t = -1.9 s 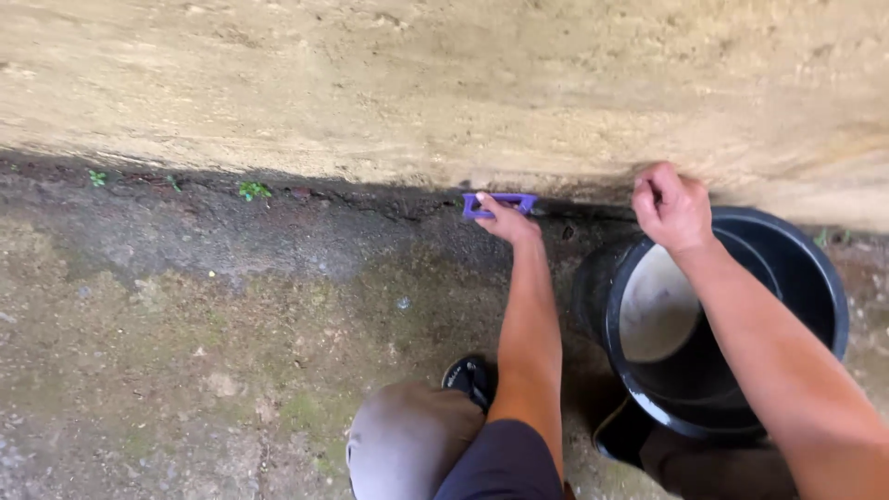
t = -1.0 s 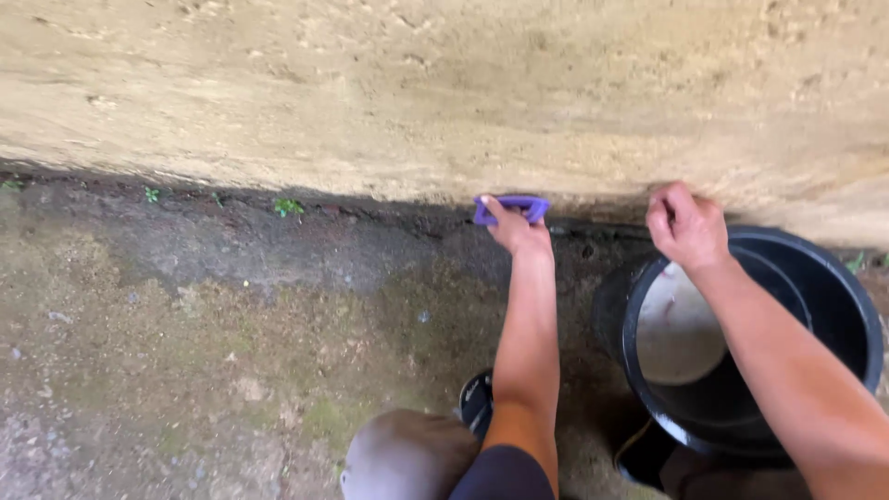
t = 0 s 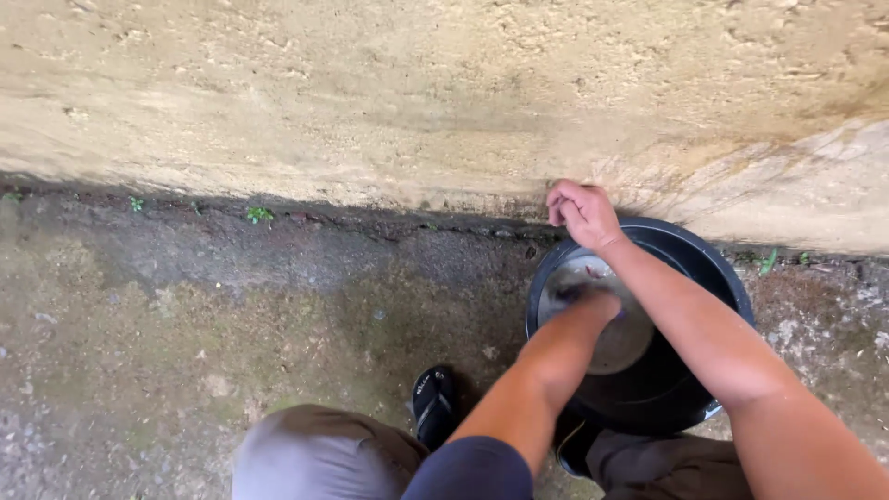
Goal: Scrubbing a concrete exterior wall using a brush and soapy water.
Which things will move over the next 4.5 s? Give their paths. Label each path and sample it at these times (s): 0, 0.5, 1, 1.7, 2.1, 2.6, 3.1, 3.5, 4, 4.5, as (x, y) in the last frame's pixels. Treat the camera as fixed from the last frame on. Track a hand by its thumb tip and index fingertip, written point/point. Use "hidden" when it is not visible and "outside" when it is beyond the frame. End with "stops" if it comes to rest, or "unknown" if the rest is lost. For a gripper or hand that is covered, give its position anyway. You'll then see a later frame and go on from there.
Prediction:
purple scrub brush: (594, 300) (511, 189) (518, 219) (503, 210) (513, 208) (479, 211) (470, 213) (478, 216) (605, 326) (646, 316)
left hand: (638, 303)/(640, 290) (512, 223)/(517, 213) (532, 214)/(521, 217) (518, 207)/(507, 210) (520, 205)/(513, 213) (490, 206)/(491, 210) (483, 206)/(483, 209) (486, 211)/(489, 215) (646, 346)/(638, 331) (616, 317)/(630, 314)
right hand: (565, 197)/(550, 201) (580, 197)/(561, 199) (594, 204)/(576, 205) (588, 201)/(579, 193) (593, 198)/(583, 190) (596, 197)/(584, 188) (599, 202)/(587, 195) (605, 196)/(592, 190) (552, 220)/(542, 212) (554, 213)/(540, 202)

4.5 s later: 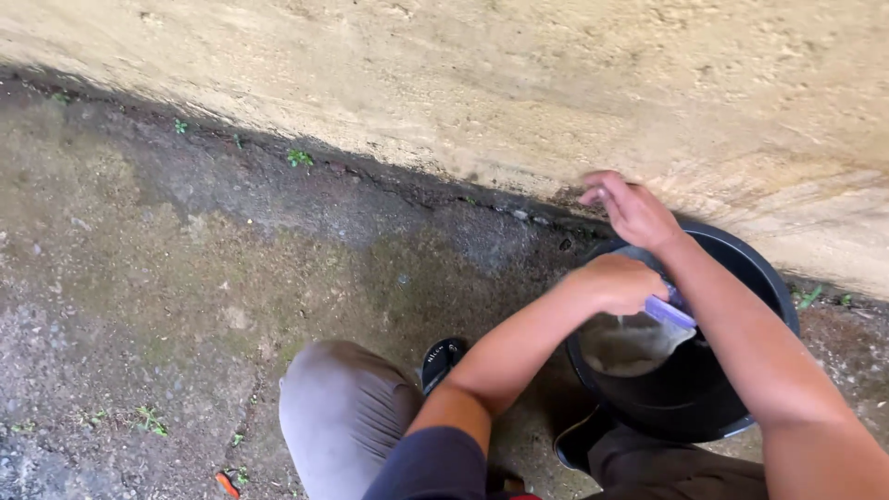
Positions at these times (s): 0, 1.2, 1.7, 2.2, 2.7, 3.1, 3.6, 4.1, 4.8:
purple scrub brush: (667, 308) (501, 188) (553, 182) (509, 173) (504, 183) (484, 165) (483, 162) (499, 166) (553, 186)
left hand: (637, 304)/(650, 305) (497, 173)/(494, 178) (517, 172)/(519, 174) (487, 171)/(498, 164) (480, 180)/(493, 176) (480, 154)/(477, 161) (474, 153)/(467, 161) (493, 158)/(473, 167) (544, 171)/(525, 172)
right hand: (599, 191)/(588, 177) (653, 187)/(649, 173) (659, 186)/(651, 170) (658, 188)/(653, 172) (661, 184)/(655, 167) (667, 186)/(662, 170) (668, 188)/(665, 181) (662, 195)/(658, 186) (664, 198)/(662, 189)

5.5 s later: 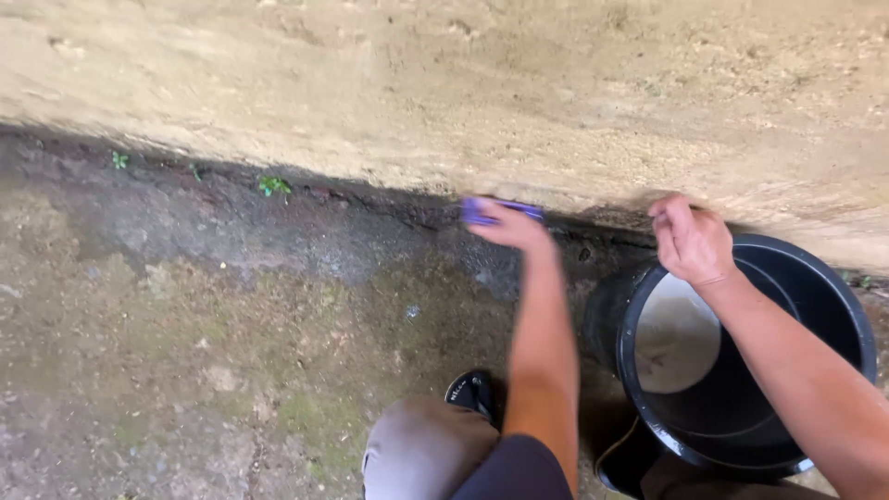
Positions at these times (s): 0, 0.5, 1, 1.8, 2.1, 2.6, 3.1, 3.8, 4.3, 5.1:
purple scrub brush: (501, 211) (505, 214) (546, 218) (670, 367) (801, 278) (677, 195) (731, 149) (773, 227) (740, 236) (714, 406)
left hand: (483, 201)/(479, 203) (478, 200)/(470, 200) (542, 209)/(540, 202) (652, 375)/(658, 376) (780, 301)/(764, 298) (674, 221)/(676, 199) (713, 196)/(715, 165) (777, 255)/(788, 222) (759, 261)/(773, 227) (704, 402)/(702, 399)
right hand: (662, 212)/(658, 208) (653, 220)/(648, 217) (640, 244)/(638, 240) (644, 291)/(630, 270) (730, 297)/(715, 273) (688, 275)/(692, 279) (709, 232)/(708, 243) (702, 264)/(712, 264) (695, 263)/(695, 259) (697, 274)/(664, 257)

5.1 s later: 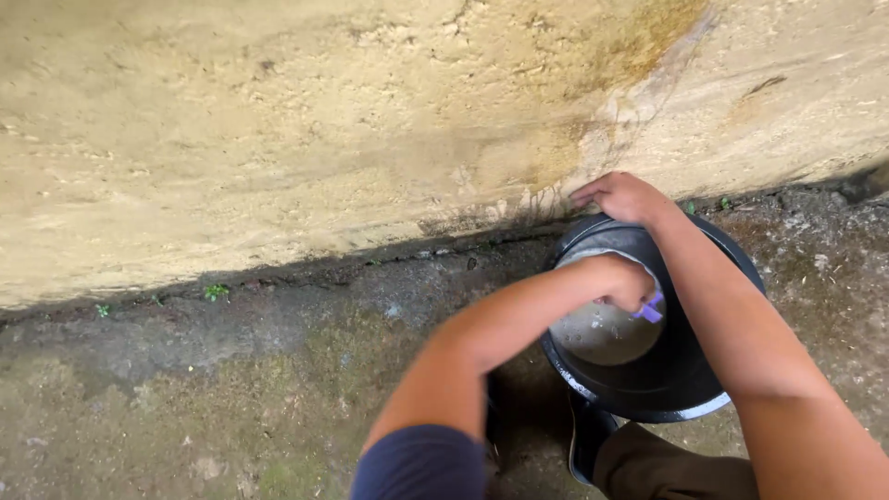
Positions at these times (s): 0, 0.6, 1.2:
purple scrub brush: (646, 307) (633, 134) hidden
left hand: (636, 307)/(637, 305) (629, 164)/(625, 169) outside
right hand: (600, 202)/(571, 199) (598, 207)/(573, 198) (617, 197)/(590, 195)

